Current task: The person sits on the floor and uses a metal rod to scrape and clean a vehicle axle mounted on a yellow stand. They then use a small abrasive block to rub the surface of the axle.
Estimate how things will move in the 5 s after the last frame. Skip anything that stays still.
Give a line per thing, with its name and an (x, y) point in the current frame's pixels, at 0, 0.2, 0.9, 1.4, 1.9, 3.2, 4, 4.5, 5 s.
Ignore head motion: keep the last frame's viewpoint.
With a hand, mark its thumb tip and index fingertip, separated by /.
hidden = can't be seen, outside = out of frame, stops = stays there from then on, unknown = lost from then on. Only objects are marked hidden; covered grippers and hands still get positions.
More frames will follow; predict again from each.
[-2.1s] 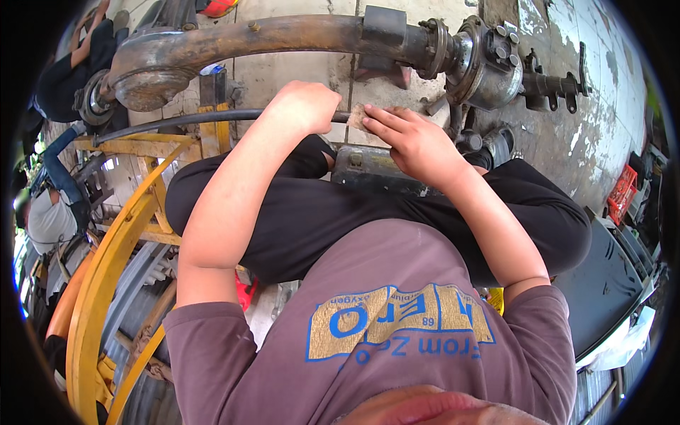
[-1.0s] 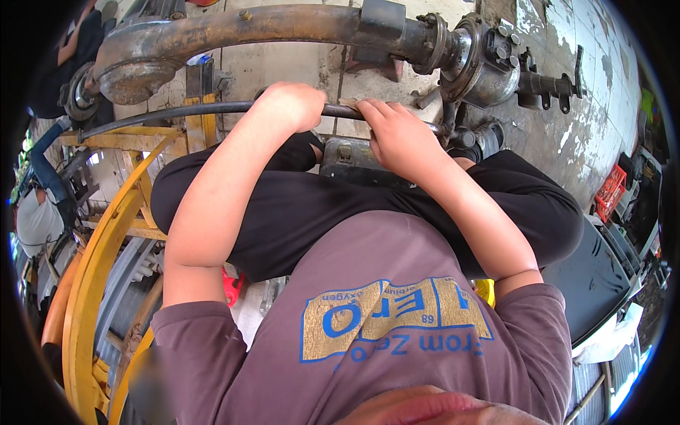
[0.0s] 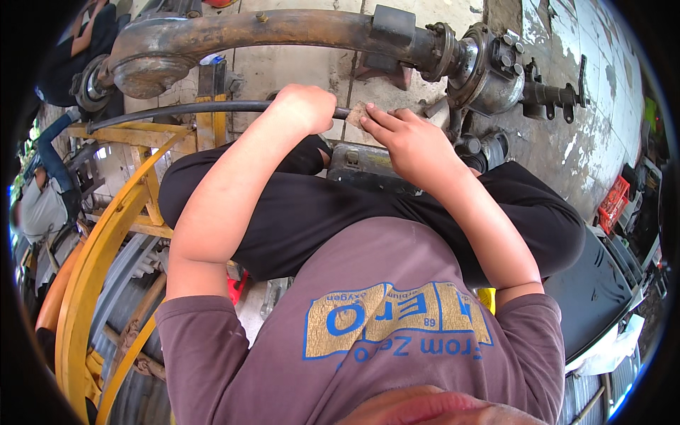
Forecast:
brown piece of sandpaper: (358, 116) (355, 114) (351, 110) (356, 112) (361, 113) (385, 95) (408, 96) (423, 77) (399, 102)
left hand: (318, 120)/(316, 117) (318, 119)/(315, 115) (319, 122)/(316, 113) (317, 117)/(316, 113) (317, 119)/(317, 116) (319, 121)/(317, 111) (333, 125)/(324, 107) (375, 91)/(371, 76) (359, 87)/(369, 82)
right hand: (397, 143)/(365, 116) (393, 138)/(362, 114) (391, 136)/(360, 112) (398, 134)/(363, 111) (402, 135)/(372, 114) (412, 112)/(381, 87) (417, 107)/(400, 86) (431, 89)/(438, 57) (415, 132)/(411, 98)

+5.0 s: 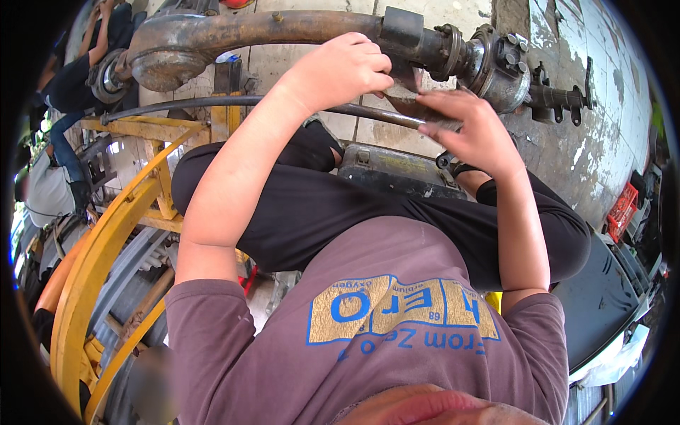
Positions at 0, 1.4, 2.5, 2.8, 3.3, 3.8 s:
brown piece of sandpaper: (409, 101) (370, 108) (368, 109) (374, 115) (370, 109) (377, 111)
left hand: (371, 86)/(381, 82) (345, 125)/(334, 114) stops
right hand: (425, 129)/(421, 97) (380, 136)/(377, 107) (383, 132)/(378, 109) stops

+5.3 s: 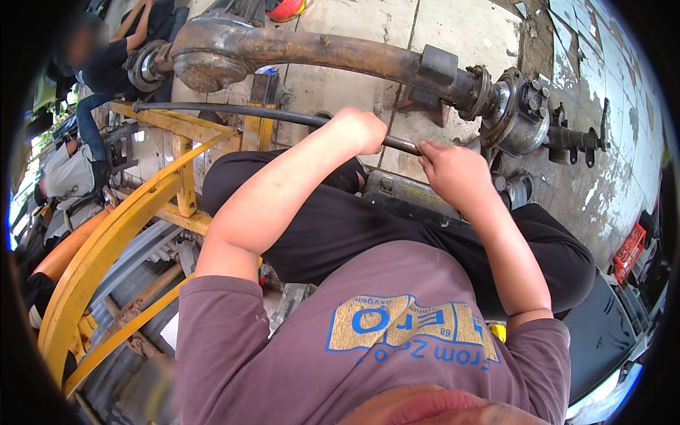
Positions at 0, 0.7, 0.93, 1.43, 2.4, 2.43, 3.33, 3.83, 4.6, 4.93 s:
brown piece of sandpaper: (421, 149) (418, 148) (420, 147) (415, 146) (412, 144) (412, 144) (408, 144) (406, 144) (411, 143) (402, 143)
right hand: (425, 161)/(425, 146) (424, 161)/(424, 148) (422, 157)/(423, 149) (422, 161)/(420, 147) (415, 157)/(411, 140) (414, 160)/(410, 143) (411, 159)/(409, 142) (415, 158)/(412, 144) (413, 154)/(410, 139) (411, 160)/(407, 142)

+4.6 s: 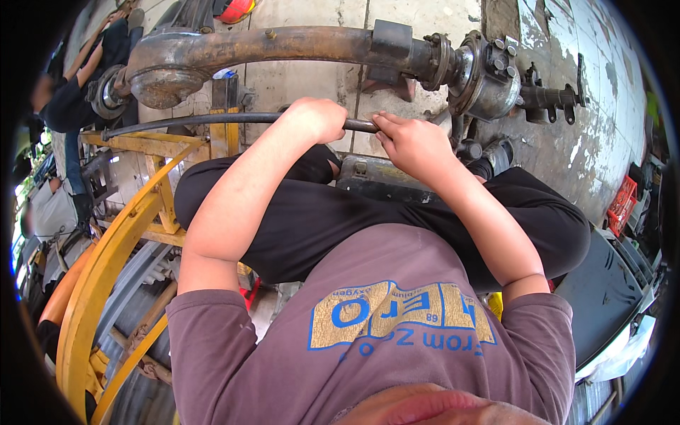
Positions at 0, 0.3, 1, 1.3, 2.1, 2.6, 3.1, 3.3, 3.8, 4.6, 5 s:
right hand: (380, 134)/(375, 119) (379, 141)/(373, 123) (377, 142)/(373, 123) (377, 140)/(372, 124) (375, 141)/(373, 125) (377, 137)/(380, 124) (382, 135)/(384, 125) stops

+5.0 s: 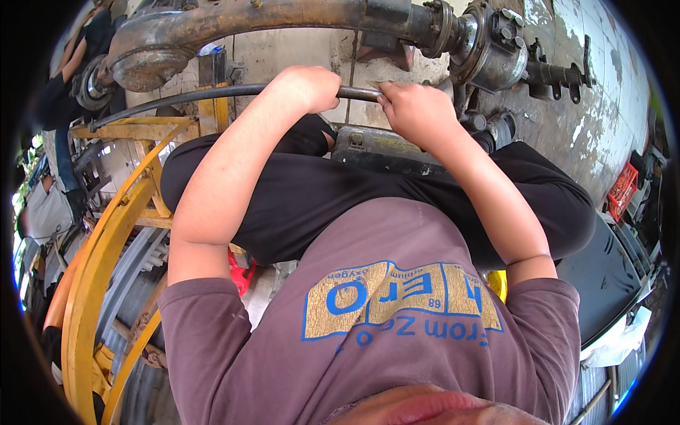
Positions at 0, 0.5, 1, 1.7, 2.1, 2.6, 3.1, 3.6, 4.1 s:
brown piece of sandpaper: (379, 90) (376, 91) (369, 93) (369, 92) (378, 92) (369, 92) (370, 92) (382, 88) (419, 34)
right hand: (379, 100)/(383, 97) (378, 101)/(382, 96) (377, 103)/(378, 95) (380, 102)/(382, 95) (382, 99)/(384, 95) (381, 100)/(381, 94) (382, 103)/(380, 95) (384, 98)/(382, 94) (428, 36)/(415, 23)

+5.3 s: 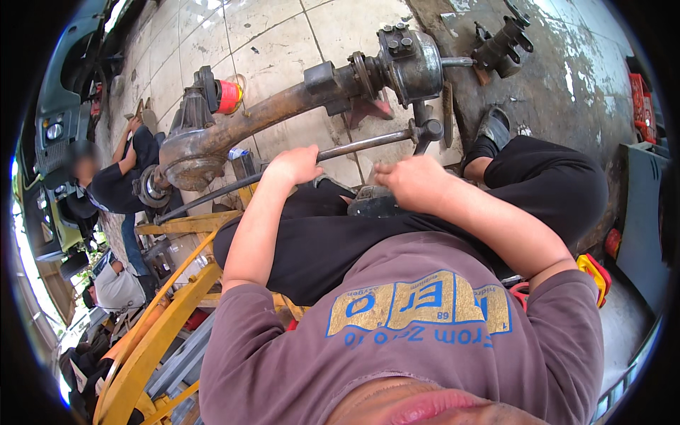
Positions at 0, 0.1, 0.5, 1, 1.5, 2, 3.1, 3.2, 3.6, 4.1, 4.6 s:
brown piece of sandpaper: (378, 173) (371, 147) (382, 136) (365, 156) (371, 197) (381, 130) (388, 140) (391, 144) (404, 139) (385, 141) (405, 139)
left hand: (318, 170)/(309, 158) (317, 170)/(308, 159) (320, 170)/(311, 159) (324, 171)/(317, 163) (323, 169)/(324, 164) stops
right hand: (404, 177)/(384, 158) (399, 167)/(379, 143) (402, 162)/(384, 137) (404, 166)/(371, 150) (411, 179)/(379, 175) (394, 147)/(376, 130) (393, 145)/(383, 130) (393, 146)/(385, 133) (403, 150)/(404, 135) (392, 150)/(397, 138) (405, 150)/(405, 133)

